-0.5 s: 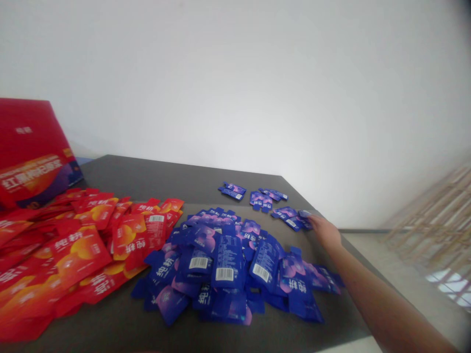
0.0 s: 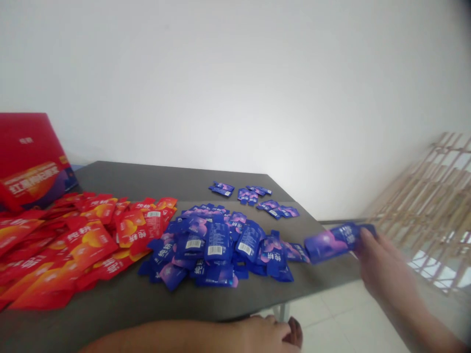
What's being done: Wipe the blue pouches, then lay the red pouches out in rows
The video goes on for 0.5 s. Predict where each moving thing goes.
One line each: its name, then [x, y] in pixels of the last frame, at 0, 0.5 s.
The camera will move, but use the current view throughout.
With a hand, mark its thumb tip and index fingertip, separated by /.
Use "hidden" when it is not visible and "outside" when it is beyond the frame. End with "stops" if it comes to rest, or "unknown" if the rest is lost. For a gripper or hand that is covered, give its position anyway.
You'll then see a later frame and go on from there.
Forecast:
blue pouch: [286, 262] outside
brown cloth: [294, 332] outside
left hand: outside outside/[305, 346]

